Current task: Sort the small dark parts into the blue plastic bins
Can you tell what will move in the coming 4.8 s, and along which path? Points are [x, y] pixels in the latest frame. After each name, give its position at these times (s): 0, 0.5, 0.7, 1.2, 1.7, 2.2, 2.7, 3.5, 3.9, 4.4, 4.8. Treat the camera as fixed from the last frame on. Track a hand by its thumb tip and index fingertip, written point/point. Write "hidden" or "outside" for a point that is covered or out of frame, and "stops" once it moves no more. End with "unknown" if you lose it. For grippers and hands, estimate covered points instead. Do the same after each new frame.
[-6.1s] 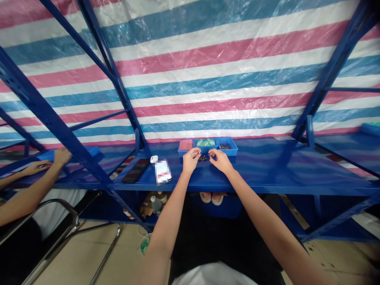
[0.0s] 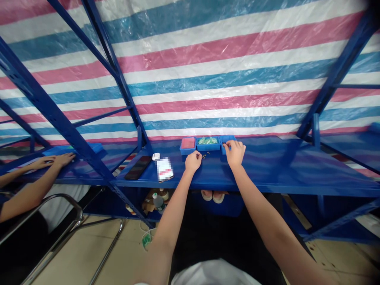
left hand: [200, 155]/[201, 156] [200, 155]/[202, 157] [200, 156]/[202, 157] [200, 156]/[202, 157] [201, 156]/[202, 157] [201, 156]/[202, 157] [200, 156]/[202, 155] [207, 160]/[209, 158] [207, 160]/[207, 155] [206, 159]/[206, 154] [202, 157]/[205, 154]
right hand: [223, 145]/[223, 146] [222, 148]/[224, 148] [214, 152]/[211, 150] [211, 156]/[206, 156] [211, 154]/[210, 154] [221, 147]/[220, 146] [216, 151]/[215, 147] [209, 159]/[209, 159] [210, 158]/[208, 158] [212, 154]/[209, 152] [224, 146]/[224, 144]

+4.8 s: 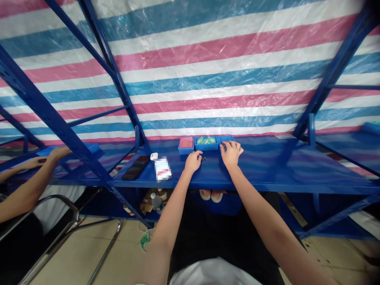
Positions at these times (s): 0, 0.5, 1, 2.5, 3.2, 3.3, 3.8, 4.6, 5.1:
bunch of small dark parts: [204, 158] [205, 159] [208, 157] [207, 159] [209, 158] [209, 157] [216, 153] [227, 146] [228, 146]
left hand: [200, 157]/[203, 153] [200, 156]/[203, 155] [201, 155]/[202, 155] [200, 156]/[201, 157] [199, 157]/[201, 156] [199, 157]/[201, 156] [199, 156]/[200, 156] [193, 150]/[189, 147] [191, 153]/[181, 149]
right hand: [223, 145]/[222, 144] [207, 159]/[205, 160] [208, 156]/[209, 156] [208, 158]/[209, 158] [208, 157]/[207, 158] [209, 157]/[207, 157] [222, 146]/[223, 148] [224, 153]/[236, 142] [223, 149]/[227, 142]

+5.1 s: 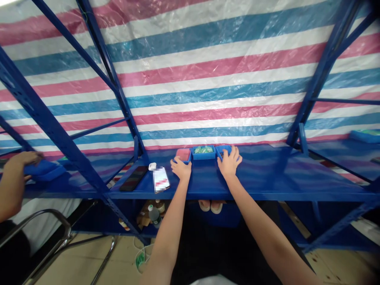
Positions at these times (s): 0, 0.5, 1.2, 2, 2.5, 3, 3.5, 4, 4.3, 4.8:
blue plastic bin for green parts: [204, 153] [203, 153] [203, 157] [203, 158] [213, 147] [235, 143] [231, 139] [237, 135] [211, 147] [198, 157]
bunch of green parts: [204, 150] [202, 150] [203, 155] [202, 157] [211, 144] [228, 144] [224, 151] stops
right hand: [220, 158]/[223, 151] [209, 161]/[205, 151] [203, 163]/[211, 152] [202, 165]/[209, 153] [212, 152]/[223, 142] [234, 152]/[232, 140] [238, 149]/[223, 148] [240, 144]/[234, 129] [211, 154]/[217, 137] [207, 155]/[207, 149]

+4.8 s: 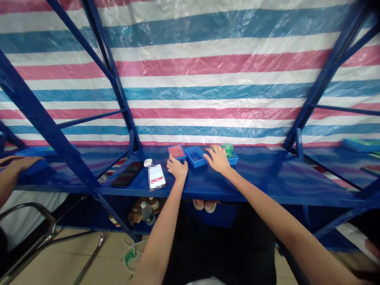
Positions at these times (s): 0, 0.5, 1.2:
right hand: [206, 154]/[206, 148] [222, 151]/[221, 146] [221, 153]/[221, 144]

